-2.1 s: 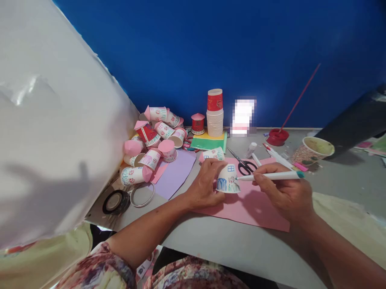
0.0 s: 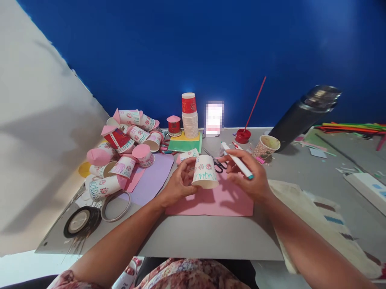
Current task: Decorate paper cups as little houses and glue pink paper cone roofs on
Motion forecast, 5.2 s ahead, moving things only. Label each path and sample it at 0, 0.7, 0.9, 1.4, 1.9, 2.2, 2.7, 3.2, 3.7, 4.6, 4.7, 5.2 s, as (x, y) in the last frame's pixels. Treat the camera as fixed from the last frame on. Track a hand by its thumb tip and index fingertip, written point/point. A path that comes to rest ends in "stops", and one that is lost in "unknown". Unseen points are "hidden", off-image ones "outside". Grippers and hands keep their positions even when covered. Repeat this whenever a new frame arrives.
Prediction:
white paper cup with house drawings, no roof: (205, 172) (206, 175) (206, 177) (200, 173) (192, 161) (192, 161) (204, 172) (177, 145) (162, 154) (160, 161) (157, 163) (157, 163)
white marker with green end: (238, 162) (221, 167) (220, 169) (239, 169) (215, 169) (214, 171) (212, 164) (212, 163) (212, 165) (215, 162) (216, 161) (219, 159)
left hand: (205, 190)/(199, 161) (204, 192)/(201, 158) (198, 192)/(204, 163) (194, 183)/(198, 163) (180, 164)/(197, 165) (181, 163)/(197, 163) (201, 187)/(196, 160) (178, 157)/(166, 136) (161, 164)/(149, 144) (162, 176)/(161, 161) (172, 176)/(173, 162) (184, 164)/(191, 149)
right hand: (223, 174)/(226, 154) (212, 189)/(210, 161) (212, 192)/(209, 162) (228, 167)/(223, 166) (213, 185)/(207, 164) (210, 192)/(206, 168) (216, 176)/(208, 170) (214, 174)/(208, 171) (215, 177)/(209, 174) (217, 172)/(212, 171) (218, 170)/(213, 169) (219, 169)/(215, 169)

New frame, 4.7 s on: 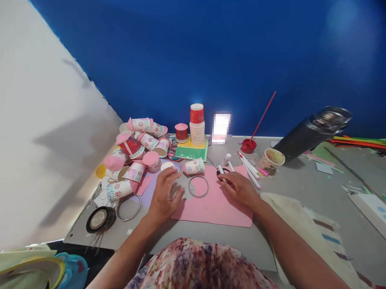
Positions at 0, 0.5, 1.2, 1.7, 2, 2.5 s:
white cup house with pink roof: (194, 167) (195, 167) (107, 115) (102, 120) (153, 116) (175, 123)
left hand: (180, 186)/(182, 175) (191, 172)/(198, 158) (101, 121)/(104, 108) (93, 125)/(103, 113) (145, 117)/(154, 109) (171, 117)/(182, 114)

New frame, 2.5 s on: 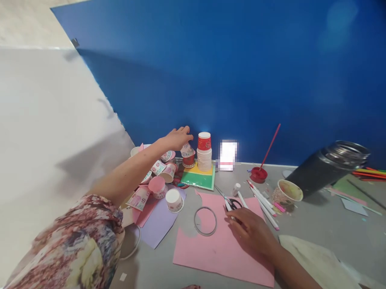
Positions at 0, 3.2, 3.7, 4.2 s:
white marker with green end: (229, 208) (227, 206) (229, 205) (235, 201)
white cup house with pink roof: (185, 149) (180, 157) stops
right hand: (231, 219)/(227, 219) (230, 220)/(226, 217) (231, 218)/(226, 215) (239, 213)/(234, 210)

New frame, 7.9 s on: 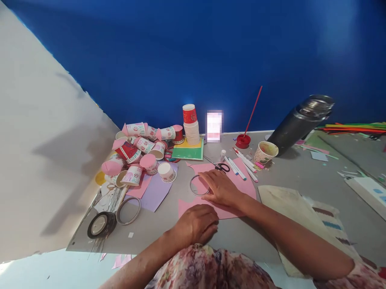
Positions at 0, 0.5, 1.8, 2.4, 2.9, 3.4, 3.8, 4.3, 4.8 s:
white marker with green end: (237, 169) (237, 169) (237, 169) (246, 174) (248, 171) (223, 177) (227, 180) (228, 180) (224, 183)
thin metal ring: (200, 185) (192, 173) (191, 156) (191, 156) (191, 156) (191, 156) (191, 156) (191, 158) (199, 165)
large pink paper sheet: (216, 197) (214, 196) (206, 211) (208, 210) (209, 212) (213, 216) (216, 218) stops
white marker with blue end: (231, 165) (231, 165) (231, 165) (239, 169) (236, 171) stops
left hand: (218, 227)/(220, 224) (227, 242)/(224, 211) (209, 237)/(209, 239) (221, 246)/(230, 217) (222, 253)/(231, 221) (222, 256)/(233, 224) (215, 229)/(219, 221) (192, 166)/(194, 166) (192, 173)/(197, 173)
right hand: (202, 196)/(198, 175) (192, 179)/(190, 162) (236, 170)/(239, 173) (244, 178)/(249, 171) (257, 183)/(249, 172) (221, 181)/(217, 180) (224, 181)/(220, 177) (225, 181)/(218, 178) (227, 189)/(216, 184)

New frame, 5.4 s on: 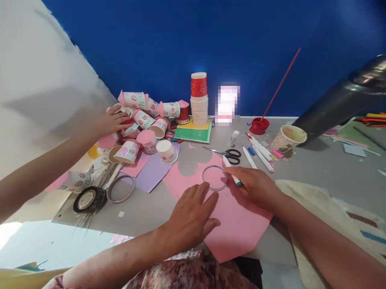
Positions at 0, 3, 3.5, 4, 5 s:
white marker with green end: (232, 172) (236, 186) hidden hidden (231, 182)
thin metal ring: (215, 177) (187, 190) (186, 187) (188, 184) hidden
left hand: (216, 218)/(215, 199) (199, 233)/(195, 208) (192, 227)/(193, 211) (191, 223)/(194, 206) unknown
right hand: (229, 177)/(222, 172) (232, 194)/(230, 190) unknown

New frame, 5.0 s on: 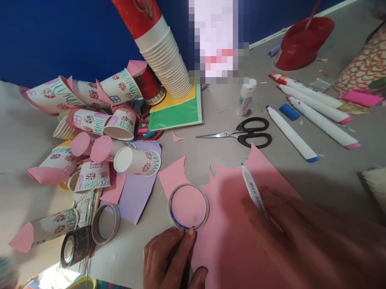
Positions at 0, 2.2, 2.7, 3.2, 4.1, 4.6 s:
white marker with green end: (255, 193) (264, 202) hidden (188, 216) (190, 217) (174, 221)
right hand: (275, 237)/(240, 203) (261, 218)/(247, 200) unknown

